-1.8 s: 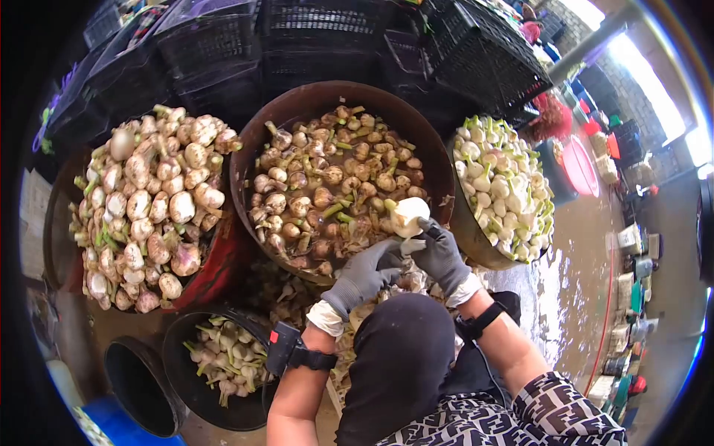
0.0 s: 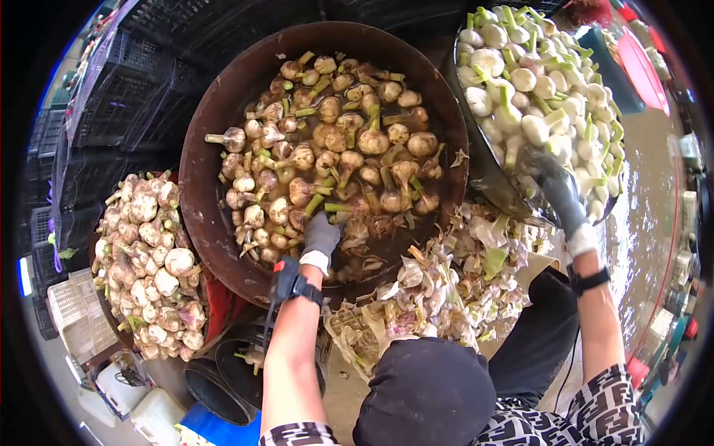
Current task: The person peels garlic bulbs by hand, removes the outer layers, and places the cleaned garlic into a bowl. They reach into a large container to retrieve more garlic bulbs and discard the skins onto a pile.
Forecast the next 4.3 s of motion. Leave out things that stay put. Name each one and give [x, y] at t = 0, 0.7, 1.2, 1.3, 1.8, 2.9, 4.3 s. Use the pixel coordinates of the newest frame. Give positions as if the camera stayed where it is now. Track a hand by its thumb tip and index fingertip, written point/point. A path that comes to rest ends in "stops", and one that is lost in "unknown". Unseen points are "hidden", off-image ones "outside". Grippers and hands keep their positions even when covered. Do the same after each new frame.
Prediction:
garlic bulb: hidden [398, 272] [395, 284] [392, 284] [390, 270] [377, 304] hidden
left hand: [339, 222]/[327, 214] [414, 289]/[385, 237] [417, 307]/[392, 257] [407, 302]/[390, 259] [373, 274]/[389, 258] [351, 309]/[348, 292] [385, 320]/[344, 264]
right hand: [534, 174]/[534, 163] [402, 264]/[418, 253] [409, 270]/[415, 272] [413, 273]/[415, 274] [415, 280]/[414, 268] [491, 286]/[495, 269] [390, 276]/[390, 282]

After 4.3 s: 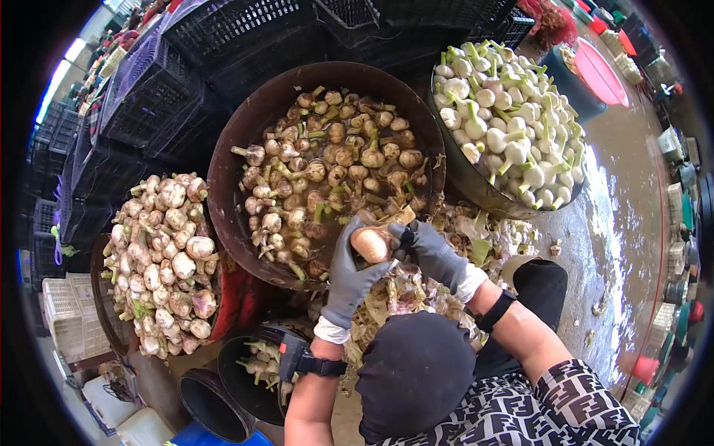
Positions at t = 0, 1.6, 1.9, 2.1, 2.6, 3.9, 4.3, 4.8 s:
garlic bulb: [371, 243] [420, 238] [399, 238] [404, 241] [417, 251] hidden hidden hidden
garlic bulb: hidden hidden hidden hidden hidden [350, 237] [351, 235] [396, 239]
left hand: [391, 264]/[358, 220] [400, 228]/[397, 224] [376, 246]/[380, 228] [388, 247]/[391, 227] [401, 267]/[406, 251] [328, 227]/[325, 213] [334, 236]/[328, 233] [413, 254]/[387, 209]
right hand: [393, 227]/[393, 238] [462, 227]/[450, 220] [483, 236]/[484, 218] [435, 236]/[438, 216] [444, 229]/[450, 223] [419, 231]/[411, 226] [414, 250]/[409, 230] [395, 230]/[404, 227]

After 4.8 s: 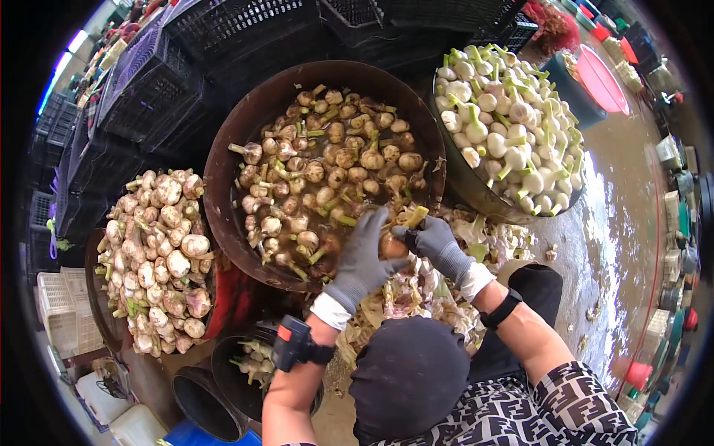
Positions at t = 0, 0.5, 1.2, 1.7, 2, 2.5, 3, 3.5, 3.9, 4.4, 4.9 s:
garlic bulb: [394, 242] [375, 245] [384, 249] [341, 229] [485, 184] hidden hidden hidden hidden hidden hidden
garlic bulb: hidden hidden hidden hidden hidden [331, 235] [394, 239] [383, 244] [378, 234] [391, 234] [386, 234]
left hand: [412, 258]/[386, 212] [358, 236]/[378, 234] [370, 233]/[370, 228] [323, 225]/[325, 215] [355, 241]/[350, 226] [325, 240]/[323, 236] [401, 249]/[378, 196] [395, 258]/[379, 223] [367, 237]/[382, 234] [375, 228]/[371, 221] [372, 231]/[370, 226]
right hand: [394, 233]/[402, 230] [401, 248]/[398, 242] [428, 247]/[426, 244] [453, 268]/[456, 236] [508, 174]/[478, 171] [424, 235]/[417, 223] [392, 236]/[404, 229] [405, 233]/[406, 240] [405, 242]/[401, 234] [422, 245]/[418, 244] [439, 246]/[439, 226]

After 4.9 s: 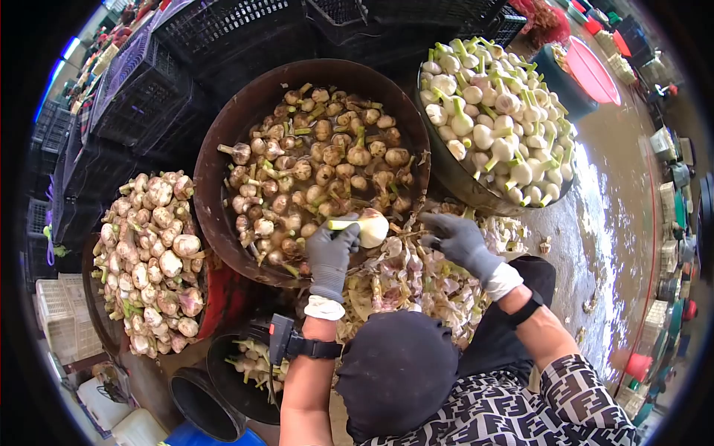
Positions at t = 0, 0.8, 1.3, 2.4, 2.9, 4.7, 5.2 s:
garlic bulb: [369, 227] [379, 241] [502, 141] hidden hidden hidden hidden
garlic bulb: hidden hidden hidden [370, 245] [364, 247] [316, 222] [516, 113]
left hand: [355, 225]/[353, 220] [353, 253]/[356, 242] [338, 235]/[330, 220] [393, 265]/[360, 217] [371, 253]/[356, 221] [289, 226]/[303, 220] [327, 248]/[321, 245]
right hand: [424, 238]/[424, 218] [454, 247]/[461, 240] [519, 162]/[484, 153] [381, 229]/[388, 233] [380, 233]/[383, 240] [456, 252]/[452, 234] [518, 147]/[488, 139]

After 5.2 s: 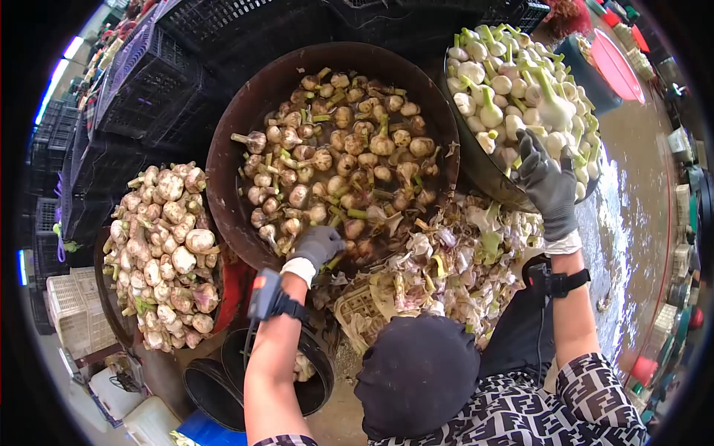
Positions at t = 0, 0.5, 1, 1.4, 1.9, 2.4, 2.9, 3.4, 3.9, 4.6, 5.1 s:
garlic bulb: hidden [350, 247] [405, 231] [390, 244] [388, 243] [394, 227] [399, 235] [397, 222] [407, 229] [421, 238] [408, 222]
left hand: [349, 243]/[342, 239] [334, 258]/[331, 253] [414, 245]/[397, 197] [411, 264]/[392, 227] [369, 237]/[393, 230] [404, 241]/[382, 210] [409, 246]/[390, 222] [381, 225]/[395, 223] [391, 220]/[385, 212] [423, 241]/[415, 228] [388, 227]/[394, 215]
right hand: [554, 147]/[524, 137] [425, 238]/[418, 225] [403, 233]/[413, 228] [407, 232]/[408, 235] [408, 236]/[406, 233] [414, 222]/[413, 229] [418, 224]/[419, 230] [420, 233]/[415, 224] [438, 243]/[434, 241] [436, 235]/[439, 229] [476, 230]/[458, 239]

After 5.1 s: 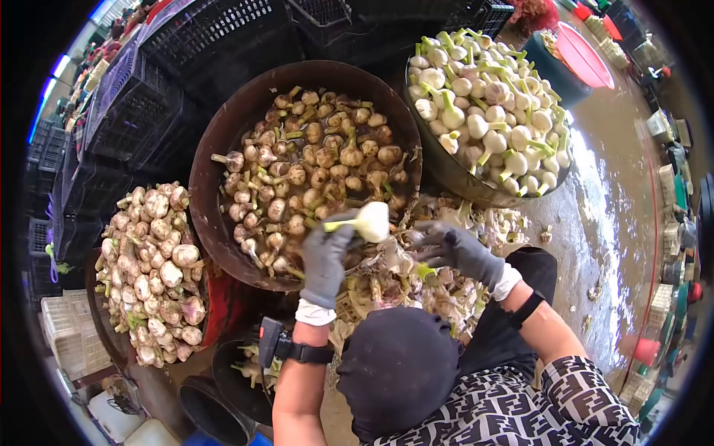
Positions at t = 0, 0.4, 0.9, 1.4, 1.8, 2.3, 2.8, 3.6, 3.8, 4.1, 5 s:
garlic bulb: [371, 222] [486, 89] hidden hidden hidden hidden hidden hidden hidden hidden hidden
garlic bulb: hidden hidden hidden [366, 242] [378, 247] [369, 244] [360, 247] [375, 239] [378, 236] [365, 237] [388, 253]
left hand: [351, 227]/[357, 216] [314, 255]/[324, 240] [320, 260]/[312, 253] [378, 255]/[365, 233] [396, 260]/[369, 224] [381, 254]/[359, 220] [338, 230]/[362, 234] [366, 227]/[353, 227] [355, 226]/[358, 228] [347, 233]/[343, 227] [377, 242]/[368, 240]
right hand: [439, 224]/[423, 236] [503, 134]/[465, 131] [416, 225]/[406, 223] [381, 229]/[383, 232] [386, 231]/[390, 238] [379, 228]/[384, 236] [388, 246]/[383, 239] [394, 241]/[389, 242] [418, 235]/[412, 235] [434, 241]/[438, 225] [394, 242]/[389, 232]

